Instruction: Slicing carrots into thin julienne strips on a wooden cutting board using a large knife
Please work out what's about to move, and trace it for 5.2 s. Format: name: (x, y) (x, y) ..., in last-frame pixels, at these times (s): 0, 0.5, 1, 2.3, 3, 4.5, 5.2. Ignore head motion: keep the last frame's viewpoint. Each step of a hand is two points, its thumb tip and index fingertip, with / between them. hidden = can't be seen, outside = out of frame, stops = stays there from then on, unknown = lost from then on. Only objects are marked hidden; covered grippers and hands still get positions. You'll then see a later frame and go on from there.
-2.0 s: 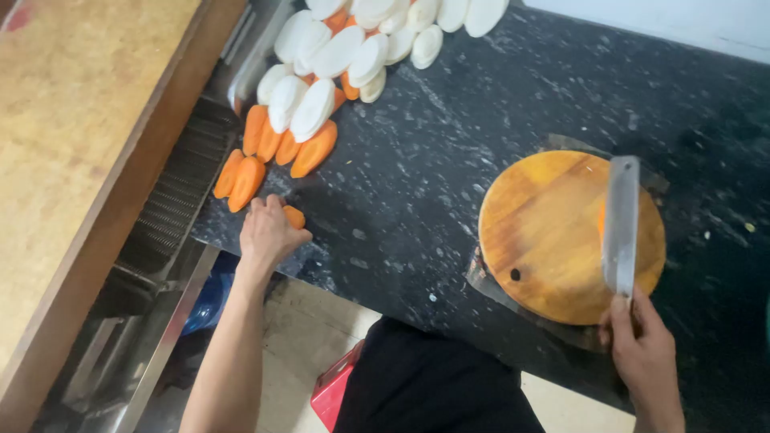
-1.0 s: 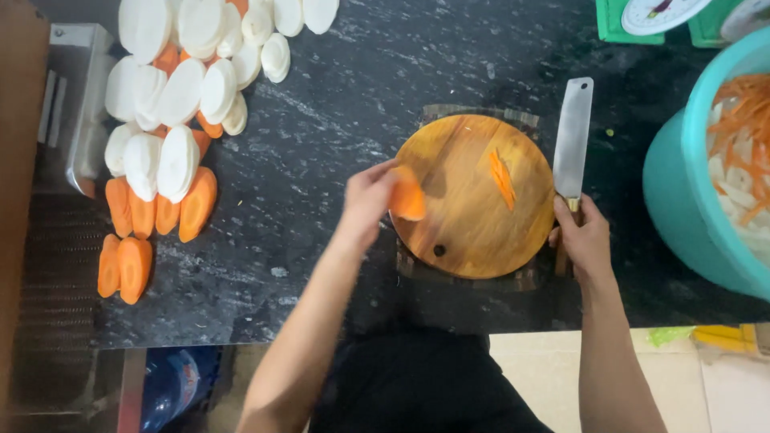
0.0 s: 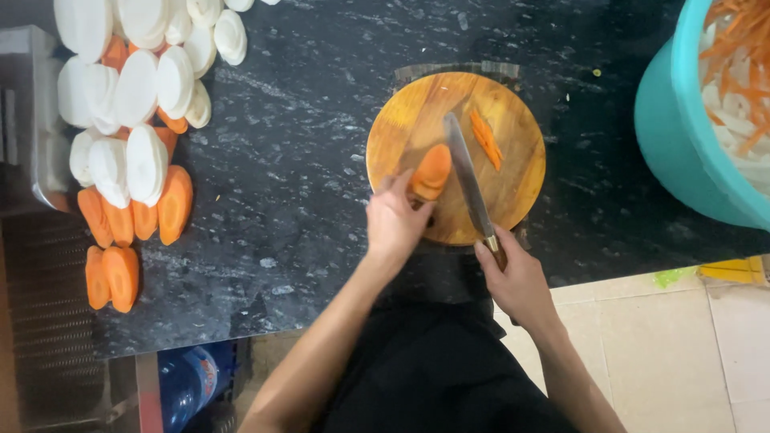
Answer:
large kitchen knife: (473, 198) (468, 191) (462, 184) (456, 170) (454, 173) stops
stack of carrot slices: (432, 171) (442, 172) (437, 166) (435, 155) (435, 157) stops
left hand: (432, 205)/(413, 172) (442, 202)/(447, 167) (440, 192)/(442, 170) (434, 184)/(435, 151) (436, 187)/(435, 155) (424, 187)/(430, 162) (425, 182)/(431, 162)
right hand: (471, 245)/(482, 226) (463, 239)/(474, 214) (452, 232)/(464, 205) (470, 214)/(469, 206) (469, 217)/(467, 209) (462, 219)/(460, 208) (460, 217)/(458, 207)

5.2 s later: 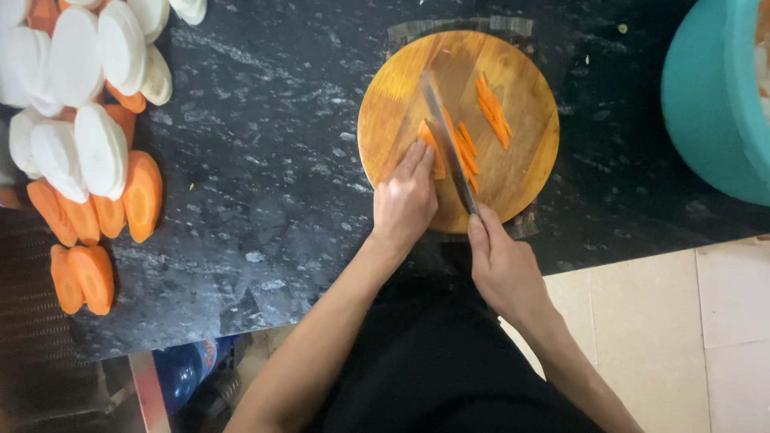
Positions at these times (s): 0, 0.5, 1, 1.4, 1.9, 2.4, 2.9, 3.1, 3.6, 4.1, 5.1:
large kitchen knife: (455, 165) (442, 166) (448, 169) (468, 162) (484, 160) (448, 173) (440, 163) (453, 166) (449, 176) (446, 181) (451, 185)
left hand: (425, 170)/(431, 147) (427, 171)/(432, 147) (428, 170)/(431, 153) (428, 167)/(430, 153) (428, 169)/(431, 153) (429, 167)/(431, 150) (429, 170)/(432, 150) (425, 171)/(427, 153) (426, 172)/(430, 154) (427, 169)/(418, 156) (426, 173)/(429, 163)
right hand: (467, 220)/(464, 204) (456, 220)/(455, 208) (465, 227)/(462, 211) (492, 217)/(492, 207) (497, 217)/(499, 205) (464, 230)/(461, 212) (451, 218)/(453, 204) (468, 221)/(466, 207) (464, 230)/(460, 214) (459, 232)/(457, 215) (466, 244)/(464, 223)

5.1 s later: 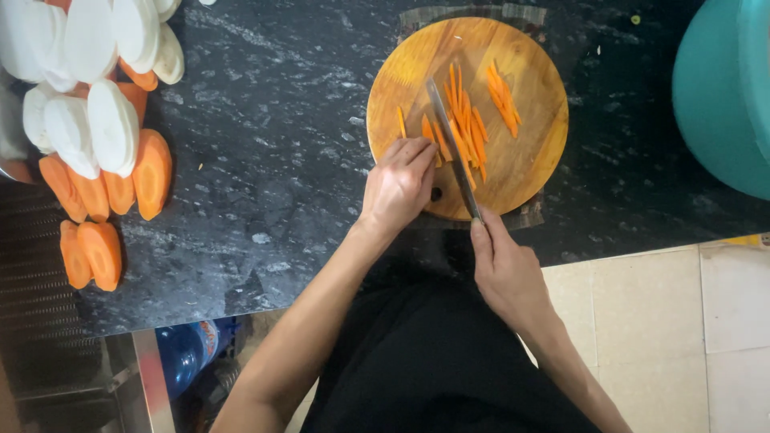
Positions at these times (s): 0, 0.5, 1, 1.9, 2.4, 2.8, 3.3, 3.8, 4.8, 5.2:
large kitchen knife: (458, 166) (459, 169) (457, 166) (449, 173) (440, 163) (443, 168) (441, 173) (438, 155) (458, 155) (445, 161)
stack of carrot slices: (434, 138) (435, 135) (434, 135) (432, 144) (431, 143) (433, 145) (431, 147) (431, 148) (453, 142) (492, 124)
left hand: (433, 156)/(437, 146) (434, 164)/(440, 149) (434, 163)/(442, 143) (425, 165)/(431, 151) (424, 167)/(430, 149) (420, 171)/(429, 151) (418, 172)/(428, 150) (415, 170)/(428, 149) (416, 161)/(424, 144) (183, 176)/(182, 163)
right hand: (472, 224)/(470, 205) (475, 224)/(473, 207) (470, 219)/(471, 206) (462, 232)/(463, 214) (447, 215)/(449, 208) (451, 225)/(452, 209) (454, 230)/(452, 212) (447, 211)/(448, 197) (464, 215)/(467, 198) (471, 214)/(467, 228)

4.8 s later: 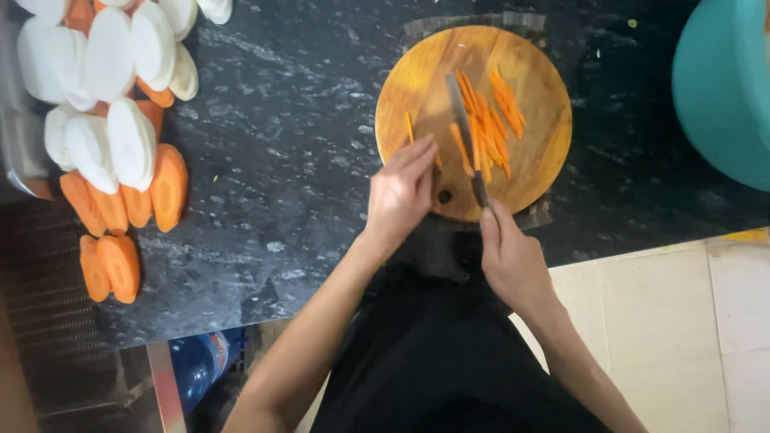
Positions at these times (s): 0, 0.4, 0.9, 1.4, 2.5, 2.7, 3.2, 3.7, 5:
large kitchen knife: (472, 156) (457, 164) (491, 144) (488, 145) (470, 170) (493, 160) (500, 155) (490, 163) (485, 158)
stack of carrot slices: (464, 144) (504, 120) stops
stack of long carrot slices: (119, 267) (119, 267) (119, 259) (125, 265) (166, 248) (323, 190) (465, 130) (457, 134) (456, 129)
left hand: (429, 164)/(437, 147) (203, 186)/(201, 174) (115, 279)/(121, 295) (141, 276)/(136, 291) (145, 266)/(157, 272) (300, 190)/(297, 204) (438, 103)/(414, 80) (452, 136)/(451, 118) (462, 167)/(451, 117)
right hand: (480, 215)/(481, 198) (484, 215)/(481, 229) (509, 188)/(508, 198) (507, 192)/(505, 197) (499, 219)/(486, 216) (516, 204)/(506, 197) (512, 206)/(511, 195) (502, 215)/(499, 201) (504, 210)/(497, 196)

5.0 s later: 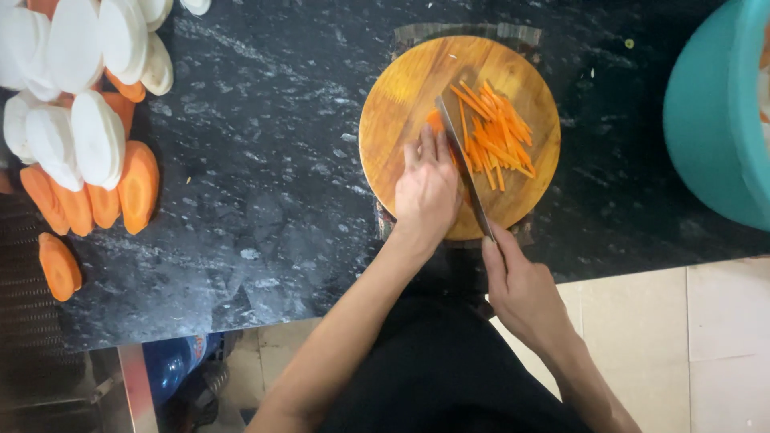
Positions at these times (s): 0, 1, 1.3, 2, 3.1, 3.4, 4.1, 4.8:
large kitchen knife: (468, 184) (456, 165) (463, 162) (467, 159) (453, 160) (452, 162) (456, 178) (452, 176)
left hand: (446, 185)/(437, 133) (440, 187)/(436, 137) (439, 179)/(435, 138) (444, 177)/(437, 136) (442, 180)/(441, 156) (437, 200)/(439, 155) (439, 199)/(436, 157) (431, 195)/(437, 159)
right hand: (483, 241)/(478, 222) (466, 216)/(467, 203) (480, 220)/(476, 204) (482, 217)/(479, 200) (469, 216)/(463, 198) (469, 216)/(463, 201) (473, 235)/(469, 215) (470, 235)/(466, 215)

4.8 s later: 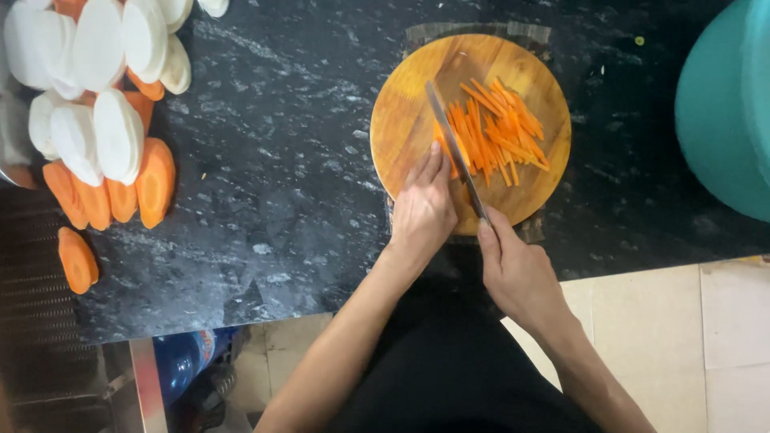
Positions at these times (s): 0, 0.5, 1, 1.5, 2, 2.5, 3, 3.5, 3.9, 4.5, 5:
large kitchen knife: (463, 168) (457, 164) (460, 172) (459, 165) (456, 174) (454, 170) (463, 174) (458, 177) (460, 187) (463, 174) (455, 179)
left hand: (441, 189)/(448, 154) (442, 188)/(448, 152) (439, 188)/(448, 155) (436, 187)/(448, 158) (438, 182)/(448, 159) (440, 170)/(437, 152) stops
right hand: (481, 226)/(477, 208) (469, 220)/(466, 203) (478, 228)/(472, 212) (476, 219)/(471, 203) (476, 232)/(470, 216) (469, 226)/(466, 210) (477, 229)/(472, 211) (477, 234)/(471, 216) (478, 242)/(472, 224) (478, 228)/(472, 213) (476, 235)/(470, 218)

